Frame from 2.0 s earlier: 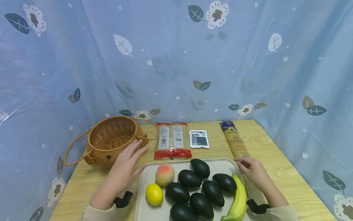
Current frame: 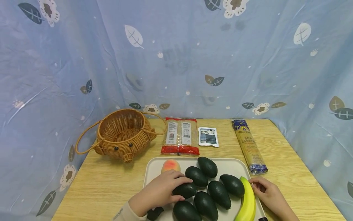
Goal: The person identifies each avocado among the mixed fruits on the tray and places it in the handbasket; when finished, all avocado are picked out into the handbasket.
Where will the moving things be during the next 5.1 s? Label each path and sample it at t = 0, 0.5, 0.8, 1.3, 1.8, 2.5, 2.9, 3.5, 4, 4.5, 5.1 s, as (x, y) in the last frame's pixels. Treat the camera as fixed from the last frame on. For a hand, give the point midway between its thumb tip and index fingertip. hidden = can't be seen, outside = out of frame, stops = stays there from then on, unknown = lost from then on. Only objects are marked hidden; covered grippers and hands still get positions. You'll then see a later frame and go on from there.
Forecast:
dark green avocado: (184, 191) (155, 155) (127, 131) (120, 129) (119, 133) (117, 138) stops
dark green avocado: (187, 212) (187, 212) (187, 212) (187, 212) (187, 212) (187, 212) (186, 214) (149, 145) (122, 128) (123, 136) (129, 142)
left hand: (189, 192) (157, 155) (130, 132) (122, 128) (140, 139) (190, 217) (190, 216) (151, 145) (124, 125) (122, 129) (185, 175)

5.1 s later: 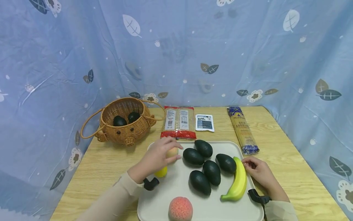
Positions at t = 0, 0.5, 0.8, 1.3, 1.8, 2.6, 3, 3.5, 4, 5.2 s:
dark green avocado: (200, 183) (200, 183) (201, 188) (196, 175) (148, 123) hidden hidden hidden hidden hidden
dark green avocado: (193, 157) (193, 157) (193, 157) (193, 157) (193, 157) (193, 157) (193, 157) (194, 157) (195, 163) (125, 112)
left hand: (182, 154) (203, 188) (205, 194) (201, 176) (152, 123) (132, 113) (164, 128) (200, 158) (201, 167) (128, 110)

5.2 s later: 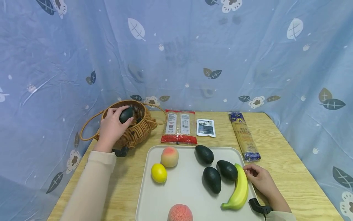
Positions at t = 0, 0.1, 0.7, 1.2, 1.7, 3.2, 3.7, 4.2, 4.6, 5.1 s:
dark green avocado: (212, 180) (212, 180) (212, 180) (212, 180) (212, 180) (150, 119) (131, 115) hidden hidden hidden
left hand: (130, 113) (128, 113) (137, 119) (187, 152) (215, 186) (155, 117) (132, 113) (152, 117) (201, 137) (232, 170)

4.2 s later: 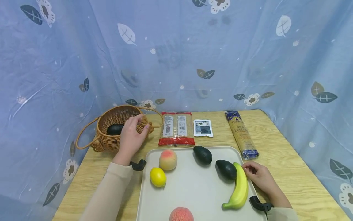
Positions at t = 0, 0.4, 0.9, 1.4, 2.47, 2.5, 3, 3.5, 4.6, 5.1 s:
dark green avocado: (226, 169) (226, 169) (227, 170) (229, 174) (185, 137) (181, 134) (130, 119) hidden hidden hidden
dark green avocado: (202, 155) (202, 155) (202, 155) (202, 155) (202, 155) (202, 155) (202, 155) (202, 155) (204, 157) (205, 164)
left hand: (148, 121) (197, 138) (231, 169) (235, 177) (191, 136) (187, 134) (133, 118) (130, 121) (214, 163) (210, 168)

